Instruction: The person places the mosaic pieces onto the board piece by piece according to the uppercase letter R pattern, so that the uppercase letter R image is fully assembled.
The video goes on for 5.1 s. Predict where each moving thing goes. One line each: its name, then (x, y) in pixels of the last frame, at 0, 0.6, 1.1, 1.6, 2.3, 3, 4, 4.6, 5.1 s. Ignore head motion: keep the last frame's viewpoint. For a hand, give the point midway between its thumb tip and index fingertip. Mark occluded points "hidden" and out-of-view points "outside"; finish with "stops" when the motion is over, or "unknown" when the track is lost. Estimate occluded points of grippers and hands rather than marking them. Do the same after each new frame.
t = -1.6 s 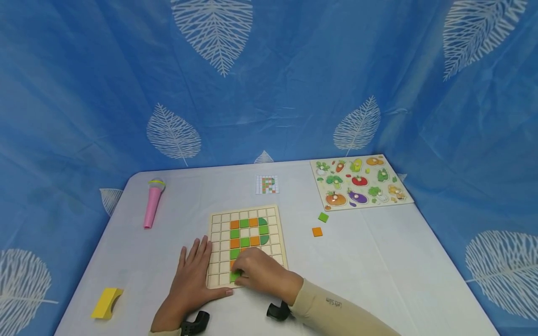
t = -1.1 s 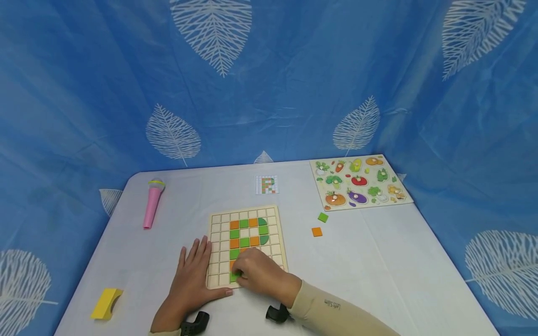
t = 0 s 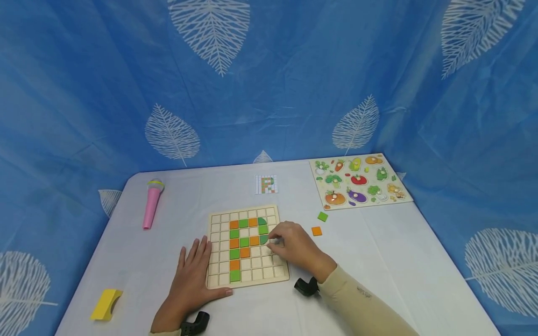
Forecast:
green square mosaic tile: (323, 217) (323, 217) (323, 217) (323, 217) (323, 216) (323, 217) (306, 221) (273, 239) (256, 262)
right hand: (269, 244) (290, 230) (308, 221) (319, 218) (325, 220) (326, 220) (310, 224) (276, 242) (259, 263)

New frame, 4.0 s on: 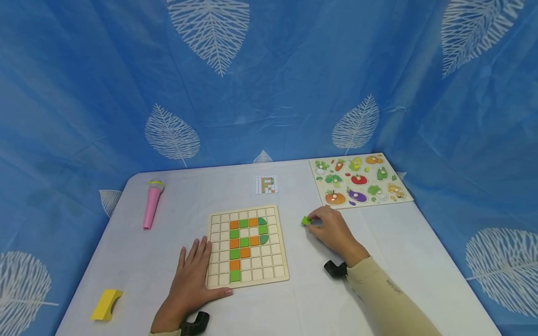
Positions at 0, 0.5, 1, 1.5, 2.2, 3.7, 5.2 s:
green square mosaic tile: (306, 221) (273, 239) (256, 262) stops
right hand: (310, 224) (276, 242) (259, 263) (257, 266) (257, 266) (302, 232) (315, 230)

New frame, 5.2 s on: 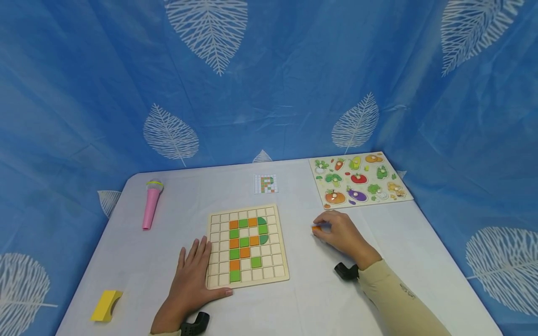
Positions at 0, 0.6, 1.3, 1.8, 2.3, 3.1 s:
orange square mosaic tile: (317, 230) (317, 230) (317, 231) (309, 236) (278, 259) (266, 272)
right hand: (315, 230) (314, 232) (314, 234) (307, 237) (275, 262) (265, 279)

